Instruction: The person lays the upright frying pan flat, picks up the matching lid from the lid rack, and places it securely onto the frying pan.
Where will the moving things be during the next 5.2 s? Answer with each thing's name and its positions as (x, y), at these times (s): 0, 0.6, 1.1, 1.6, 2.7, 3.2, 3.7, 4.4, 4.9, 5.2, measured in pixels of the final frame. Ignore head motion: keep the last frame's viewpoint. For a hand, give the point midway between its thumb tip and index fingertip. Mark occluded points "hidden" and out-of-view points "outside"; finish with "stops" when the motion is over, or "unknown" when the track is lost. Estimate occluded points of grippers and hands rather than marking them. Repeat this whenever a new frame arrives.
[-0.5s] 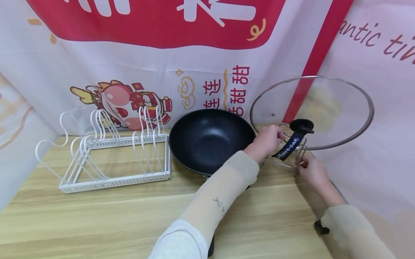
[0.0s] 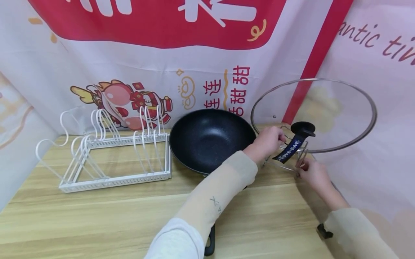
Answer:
glass pan lid with black handle: (313, 117) (314, 120) (316, 123) stops
left hand: (280, 142) (280, 144) (280, 147) (280, 149) (281, 150) (281, 158) (286, 162) stops
right hand: (293, 168) (294, 172) (293, 176) (292, 179) stops

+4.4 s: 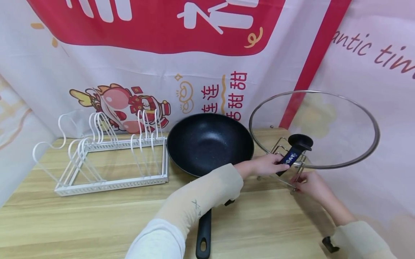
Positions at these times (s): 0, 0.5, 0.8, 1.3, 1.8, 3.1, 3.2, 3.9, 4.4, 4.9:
glass pan lid with black handle: (313, 131) (314, 130) (313, 130) (313, 129) (314, 130) (320, 98) (320, 97) (301, 78) (286, 76) (275, 76)
left hand: (283, 167) (283, 167) (284, 168) (285, 169) (286, 167) (287, 146) (287, 145) (276, 134) (265, 132) (257, 133)
right hand: (288, 184) (289, 184) (289, 184) (289, 184) (288, 184) (288, 183) (288, 183) (296, 171) (313, 114) (306, 112)

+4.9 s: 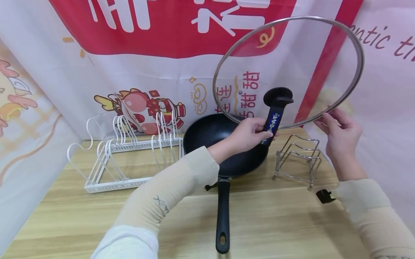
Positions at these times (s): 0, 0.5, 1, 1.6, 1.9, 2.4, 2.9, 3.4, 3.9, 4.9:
glass pan lid with black handle: (288, 75) (273, 82) (260, 93) (249, 96) (243, 95) (240, 95) (236, 95) (233, 98) (228, 99) (225, 107)
left hand: (271, 131) (263, 138) (252, 146) (239, 147) (233, 145) (229, 146) (227, 143) (224, 142) (219, 140) (220, 139)
right hand: (321, 109) (313, 112) (307, 116) (295, 122) (288, 123) (286, 122) (284, 122) (281, 125) (275, 125) (272, 125)

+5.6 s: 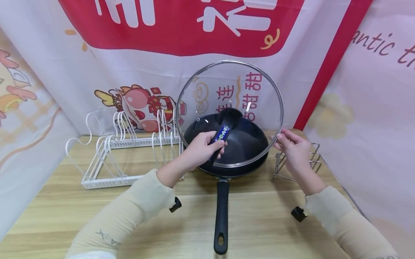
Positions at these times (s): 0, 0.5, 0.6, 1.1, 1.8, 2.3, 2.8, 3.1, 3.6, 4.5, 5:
glass pan lid with black handle: (230, 114) (229, 116) (228, 116) (228, 122) (228, 124) (227, 127) (225, 128) (226, 130) (226, 131) stops
left hand: (222, 142) (221, 137) (221, 136) (222, 136) (224, 135) (222, 133) (222, 132) (223, 131) (223, 130) (227, 131) (229, 131)
right hand: (274, 131) (274, 132) (274, 132) (272, 135) (270, 140) (268, 142) (262, 148) (262, 149) (262, 151) (259, 155) (259, 158)

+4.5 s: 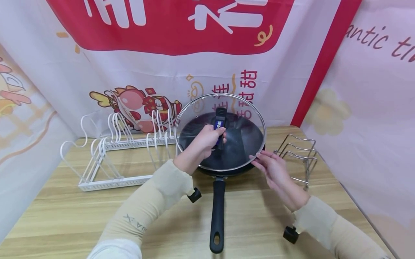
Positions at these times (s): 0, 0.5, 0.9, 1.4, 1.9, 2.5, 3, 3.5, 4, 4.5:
glass pan lid with black handle: (220, 132) (220, 133) (221, 134) (221, 135) (222, 136) (222, 138) (221, 137) (220, 136) (220, 137) (221, 140)
right hand: (254, 153) (254, 156) (254, 156) (254, 156) (254, 157) (254, 158) (253, 158) (251, 158) (252, 160) (252, 162)

